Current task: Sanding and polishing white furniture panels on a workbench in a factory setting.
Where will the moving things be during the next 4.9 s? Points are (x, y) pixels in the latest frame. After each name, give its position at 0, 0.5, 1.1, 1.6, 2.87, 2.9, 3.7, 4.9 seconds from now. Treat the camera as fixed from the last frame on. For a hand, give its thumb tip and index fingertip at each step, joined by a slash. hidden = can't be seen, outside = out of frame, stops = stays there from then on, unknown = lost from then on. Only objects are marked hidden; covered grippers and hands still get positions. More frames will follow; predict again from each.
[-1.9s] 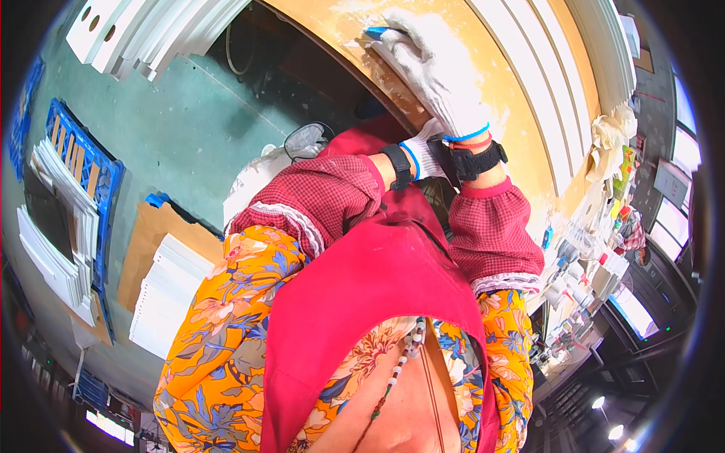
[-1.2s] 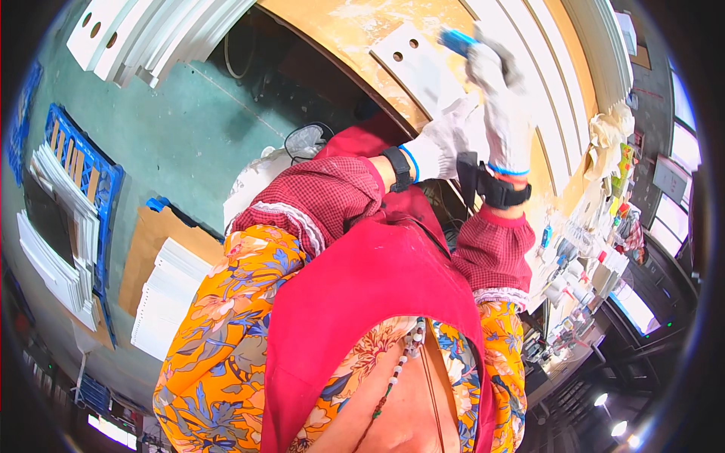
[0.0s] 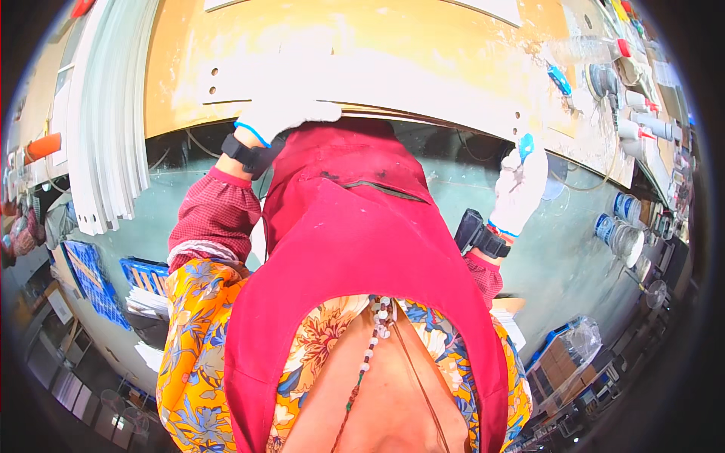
blue utility knife: (526, 147) (524, 146) (531, 146) (516, 134) (494, 123) (495, 127) (501, 160) (526, 138)
white panel with drilled holes: (374, 87) (386, 87) outside (72, 48) (83, 67) stops
white panel with drilled holes: (481, 5) (481, 5) (481, 5) (481, 5) outside outside (375, 74) (352, 78)
left hand: (338, 105)/(339, 69) (436, 124)/(433, 102) outside (111, 21)/(87, 16) outside outside (338, 101)/(340, 51) (374, 102)/(364, 62)
right hand: (536, 153)/(533, 136) (537, 149)/(528, 133) (540, 156)/(538, 137) (528, 143)/(524, 124) (511, 127)/(504, 110) (513, 132)/(505, 114) (514, 168)/(511, 155) (534, 143)/(533, 130)

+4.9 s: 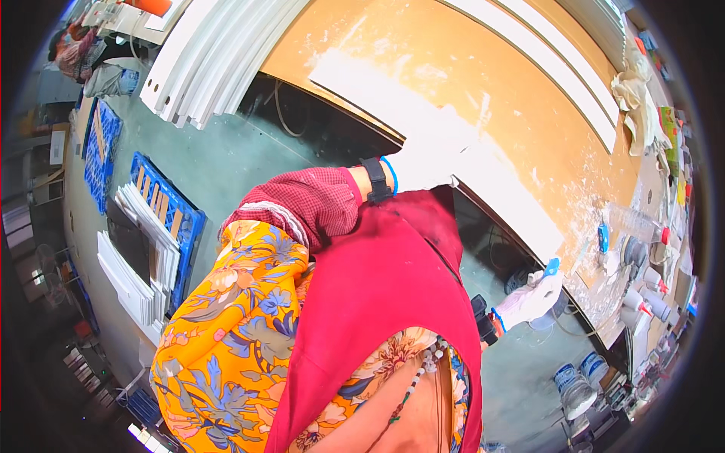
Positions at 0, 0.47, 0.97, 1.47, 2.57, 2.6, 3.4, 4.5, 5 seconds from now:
blue utility knife: (551, 270) (557, 264) (555, 243) (564, 253) (352, 43) (351, 43) (343, 44) (349, 45) (339, 45)
white panel with drilled holes: (453, 147) (485, 176) (479, 175) (445, 144) (415, 118) (414, 117) (414, 123) (425, 125) (424, 124)
left hand: (458, 177)/(470, 141) (432, 178)/(448, 146) (434, 178)/(440, 152) (449, 189)/(461, 149) (463, 184)/(473, 165) (460, 184)/(470, 166) (460, 190)/(478, 171) (469, 195)/(488, 168) (467, 194)/(485, 173)
right hand: (555, 276)/(559, 266) (560, 272)/(560, 270) (559, 251)/(568, 253) (569, 258)/(576, 257) (364, 41)/(367, 29) (358, 38)/(361, 26) (349, 42)/(354, 29) (354, 43)/(357, 31) (347, 43)/(350, 32)

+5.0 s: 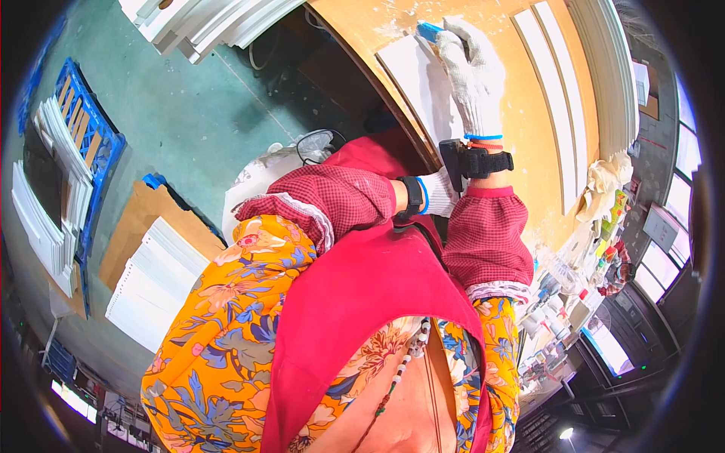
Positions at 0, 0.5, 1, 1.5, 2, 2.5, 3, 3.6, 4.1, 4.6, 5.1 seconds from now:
blue utility knife: (431, 32) (436, 30) (420, 32) (389, 43) (442, 45) (527, 194) (511, 291) (492, 275) (493, 268) stops
white panel with drilled holes: (462, 153) (463, 152) (463, 154) (456, 155) (462, 147) (457, 158) (491, 156) (486, 177) stops
left hand: (452, 211)/(472, 197) (453, 212)/(470, 200) (455, 211)/(469, 201) (454, 209)/(465, 202) (461, 205)/(468, 200) (467, 208)/(488, 195) (497, 174)/(514, 163) (465, 191)/(493, 178) (461, 187)/(494, 170) (462, 188)/(498, 175) (463, 190)/(496, 179)
right hand: (446, 39)/(449, 26) (447, 36)/(453, 22) (438, 40)/(439, 24) (403, 51)/(405, 29) (456, 59)/(465, 37) (535, 207)/(540, 193) (512, 301)/(513, 298) (491, 284)/(491, 281) (491, 277)/(495, 275) stops

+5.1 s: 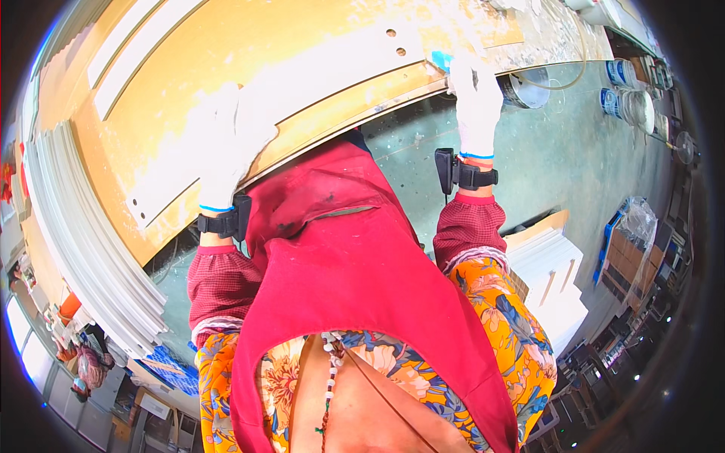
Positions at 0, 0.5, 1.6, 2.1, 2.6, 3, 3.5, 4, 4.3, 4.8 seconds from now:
blue utility knife: (443, 61) (436, 28) (425, 24) (405, 8) (164, 203) (155, 227) (136, 176) (125, 142) (195, 48) (449, 56)
white panel with drilled holes: (254, 109) (254, 110) (251, 113) (229, 125) (250, 113) (246, 125) (240, 122) (244, 119) (241, 123) (243, 133)
left hand: (273, 131)/(250, 96) (273, 130)/(249, 94) (278, 130)/(253, 89) (289, 111)/(257, 80) (305, 97)/(274, 80) (296, 112)/(268, 97) (314, 138)/(292, 116) (308, 124)/(288, 104) (304, 125)/(273, 78) (211, 128)/(188, 108)
right hand: (455, 66)/(456, 56) (448, 34)/(456, 21) (438, 30)/(448, 16) (415, 8)/outside (162, 202)/(155, 186) (157, 226)/(145, 216) (134, 175)/(126, 162) (119, 142)/(123, 123) (189, 48)/(196, 29) (463, 60)/(456, 37)

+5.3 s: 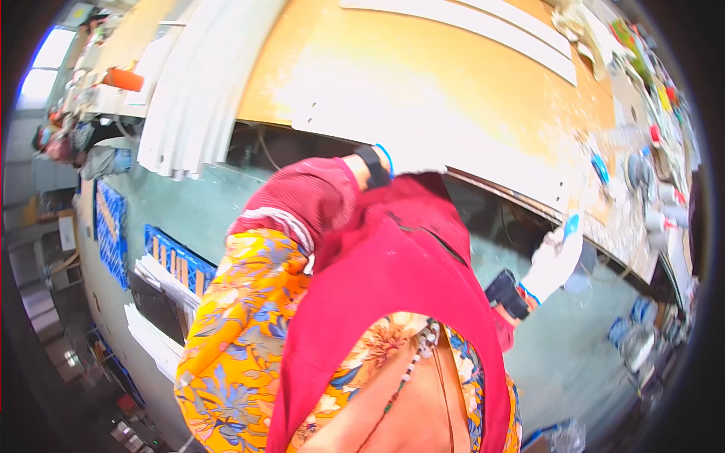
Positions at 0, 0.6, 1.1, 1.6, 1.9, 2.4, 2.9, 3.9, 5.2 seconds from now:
blue utility knife: (571, 226) (567, 229) (547, 191) (534, 169) (545, 207) (550, 217) (552, 229) (555, 230) (559, 233)
white panel with drilled holes: (442, 136) outside (207, 7) stops
white panel with drilled holes: (470, 19) (470, 19) (470, 19) (470, 19) (472, 24) (457, 96) (447, 138) (430, 133) (440, 112)
left hand: (446, 168)/(445, 151) outside (206, 38)/(189, 35) (360, 21)/outside (476, 43)/(465, 22) (436, 109)/(454, 68) (426, 156)/(438, 122) (440, 166)/(439, 145) (442, 131)/(449, 114)
right hand: (557, 232)/(574, 220) (572, 238)/(573, 222) (555, 200)/(553, 185) (544, 176)/(542, 163) (556, 212)/(553, 201) (560, 226)/(561, 218) (556, 241)/(565, 235) (560, 237)/(565, 233) (564, 246)/(570, 241)

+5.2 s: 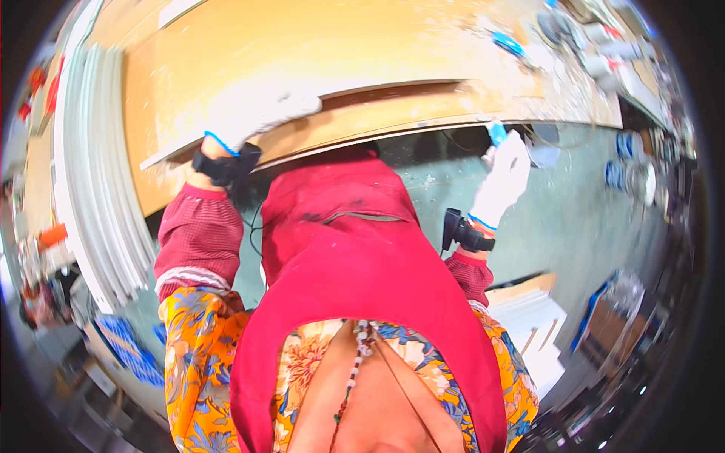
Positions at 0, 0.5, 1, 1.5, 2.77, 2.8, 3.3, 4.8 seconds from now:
blue utility knife: (497, 135) (489, 134) (485, 136) (481, 137) (463, 108) (454, 107) (265, 117) (173, 166)
white panel with drilled holes: (294, 96) (322, 90) (330, 109) (331, 110) (307, 117) (307, 117) (268, 125) (299, 116)
left hand: (308, 113)/(309, 90) (336, 118)/(330, 65) (335, 137)/(321, 83) (337, 139)/(331, 85) (371, 124)/(358, 97) (375, 123)/(363, 95) (327, 117)/(317, 88) (314, 109)/(315, 83)
right hand: (509, 146)/(514, 136) (501, 145)/(505, 134) (496, 147)/(501, 135) (487, 147)/(497, 136) (480, 113)/(475, 103) (469, 108)/(465, 98) (273, 120)/(269, 96) (181, 163)/(166, 156)

